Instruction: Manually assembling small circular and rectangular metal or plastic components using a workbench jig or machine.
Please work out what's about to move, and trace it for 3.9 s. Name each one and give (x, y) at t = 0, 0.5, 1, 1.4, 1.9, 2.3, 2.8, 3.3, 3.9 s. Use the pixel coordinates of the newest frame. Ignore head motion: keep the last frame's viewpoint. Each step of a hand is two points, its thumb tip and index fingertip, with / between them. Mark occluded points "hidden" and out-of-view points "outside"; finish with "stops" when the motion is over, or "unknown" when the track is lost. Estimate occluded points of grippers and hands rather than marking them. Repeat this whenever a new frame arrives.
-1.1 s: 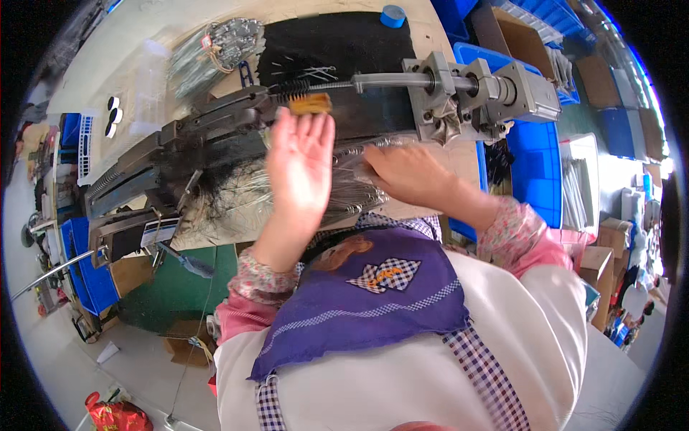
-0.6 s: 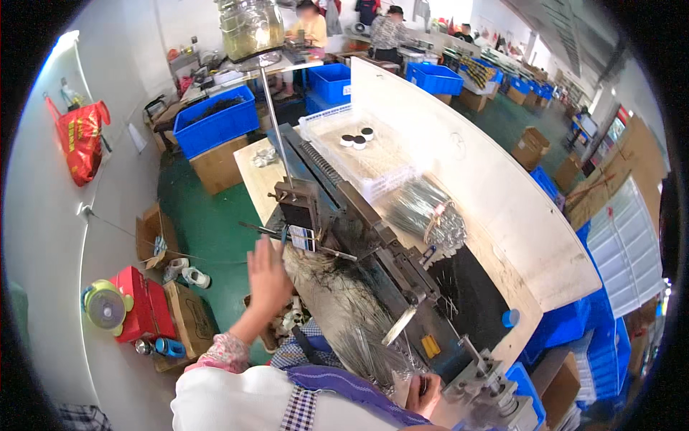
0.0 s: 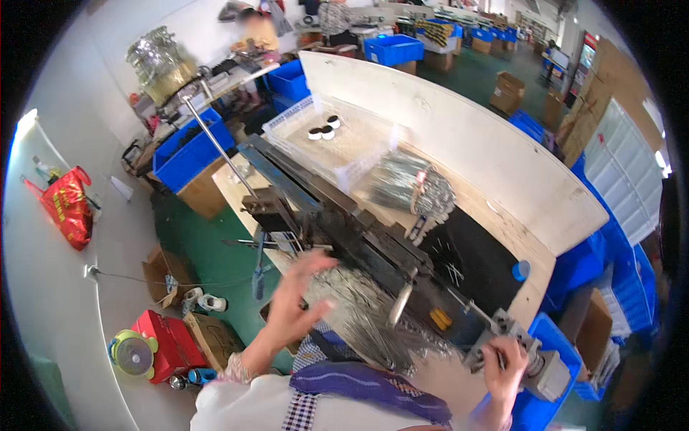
silver clamp lever handle: (399, 305) (403, 297) (358, 262) (358, 262) (358, 262) (358, 262) (394, 296) stops
blue-gray machine lever: (258, 280) (258, 280) (258, 280) (258, 280) (258, 280) (258, 280) (258, 280) (257, 282) (274, 286)
thin looped metal wire: hidden (450, 292) (436, 293) (453, 304) (443, 273) (432, 269) (438, 278) (443, 285) (443, 285)
left hand: (333, 305)/(321, 257) (395, 310)/(396, 314) (333, 266)/(336, 282) (449, 314)/(443, 311) (429, 268)/(432, 264) (385, 280)/(394, 300) (398, 308)/(398, 294) (247, 274)/(247, 267) (320, 250)/(330, 260)
right hand: (480, 351)/(487, 349) (467, 304)/(466, 294) (453, 309)/(453, 303) (462, 297)/(469, 287) (443, 282)/(448, 276) (432, 270)/(427, 265) (433, 275)/(431, 272) (444, 311)/(452, 305) (446, 312)/(452, 310)

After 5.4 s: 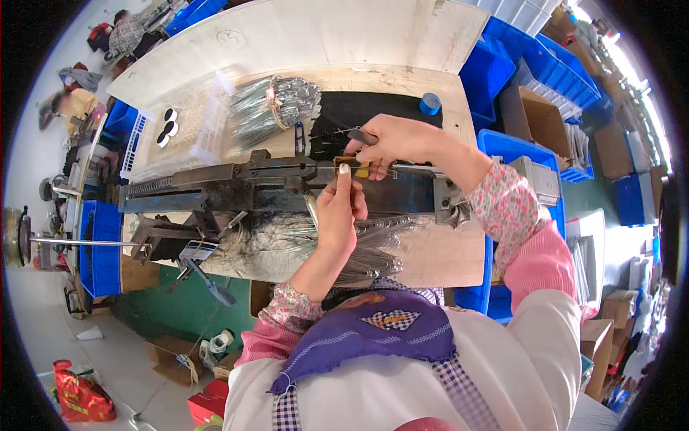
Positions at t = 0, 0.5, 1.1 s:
small yellow rectangular block: (353, 168) (340, 160) (333, 166)
small gray metal plate: (363, 137) (351, 178) (352, 166)
left hand: (338, 170)/(363, 183) (309, 174)/(369, 158) (294, 172)/(348, 162)
right hand: (359, 158)/(355, 159) (380, 178)/(355, 153) (367, 160)/(362, 158)

